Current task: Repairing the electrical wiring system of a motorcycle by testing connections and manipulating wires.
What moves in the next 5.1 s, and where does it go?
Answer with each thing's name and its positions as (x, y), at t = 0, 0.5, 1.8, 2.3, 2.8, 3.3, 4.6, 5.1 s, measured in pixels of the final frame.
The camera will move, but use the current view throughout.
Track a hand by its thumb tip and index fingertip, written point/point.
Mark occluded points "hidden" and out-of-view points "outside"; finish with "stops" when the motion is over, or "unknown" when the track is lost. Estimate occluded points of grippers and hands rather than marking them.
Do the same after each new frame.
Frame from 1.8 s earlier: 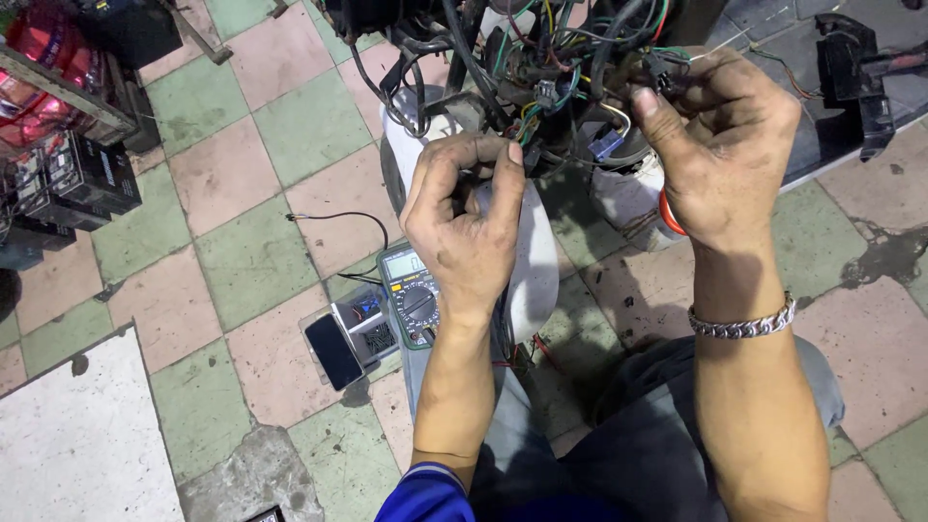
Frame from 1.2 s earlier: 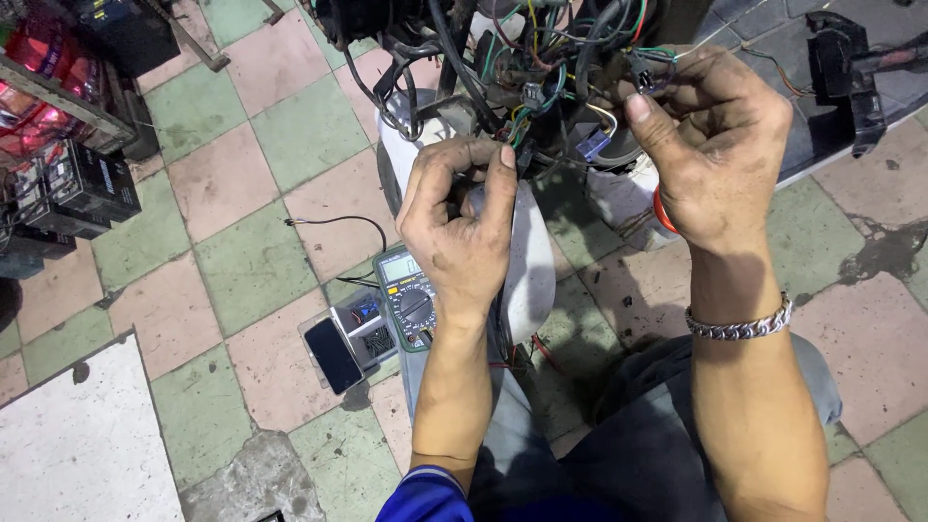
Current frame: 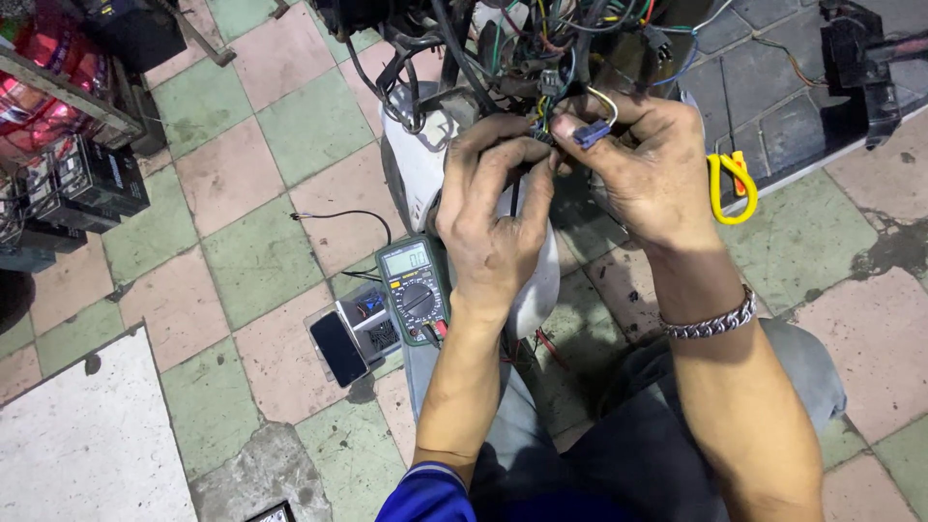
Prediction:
wire bunch with blue connector: (592, 133) (595, 135) (603, 129) (595, 139) (606, 126) (620, 115) (611, 141) (611, 139)
left hand: (542, 153)/(539, 145) (558, 161)/(536, 143) (525, 146)/(527, 126) (527, 143)/(523, 149) (535, 144)/(535, 153) stops
right hand: (557, 124)/(557, 118) (552, 132)/(561, 118) (562, 143)/(578, 122) (561, 151)/(587, 113) (567, 121)/(581, 119) (583, 115)/(596, 118) (559, 146)/(578, 121) (562, 148)/(586, 112)

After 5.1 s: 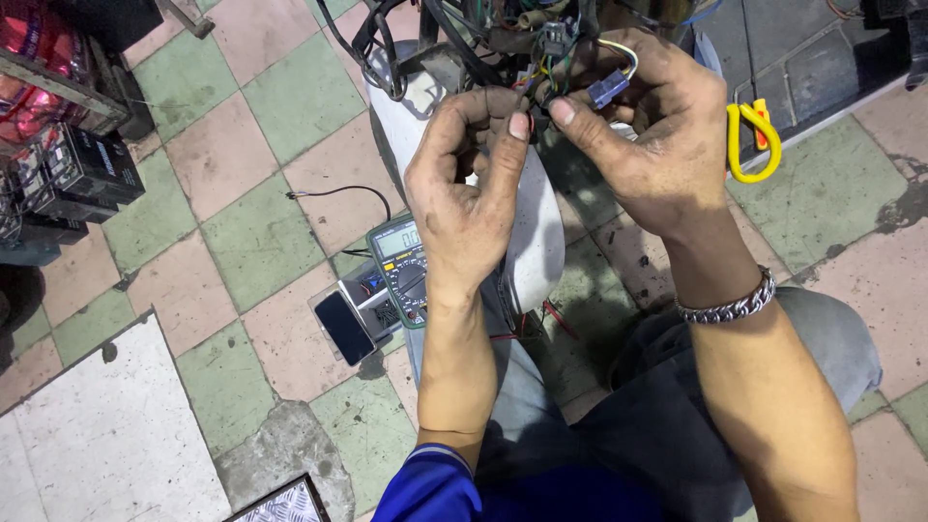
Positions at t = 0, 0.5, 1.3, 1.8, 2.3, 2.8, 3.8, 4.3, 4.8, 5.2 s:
yellow-handled scissors: (753, 142) (753, 142) (753, 142) (753, 142) (753, 142) (753, 142) (753, 142) (753, 142) (778, 139) (785, 119)
left hand: (515, 116)/(515, 109) (511, 121)/(511, 117) (476, 124)/(474, 115) (476, 126)/(473, 117) (483, 125)/(481, 116) (519, 127)/(481, 89) (459, 167)/(436, 131) (562, 206)/(557, 190) (632, 217)/(636, 191) (654, 205)/(659, 181)
right hand: (554, 104)/(580, 59) (557, 101)/(586, 53) (588, 81)/(606, 38) (605, 70)/(616, 35) (594, 68)/(610, 44) (597, 73)/(617, 52) (744, 56)/(773, 73) unknown

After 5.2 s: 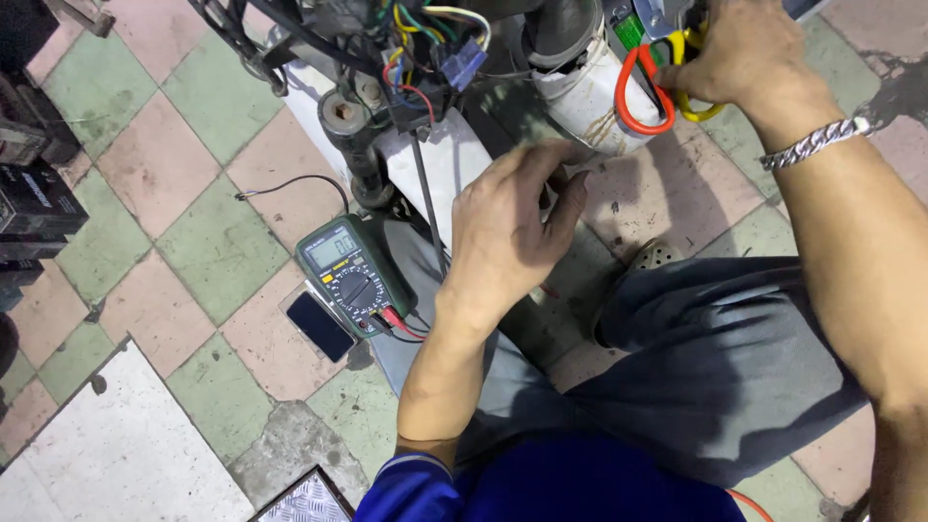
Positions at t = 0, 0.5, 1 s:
left hand: (579, 186)/(582, 157) (600, 189)/(592, 173) (602, 198)/(587, 195)

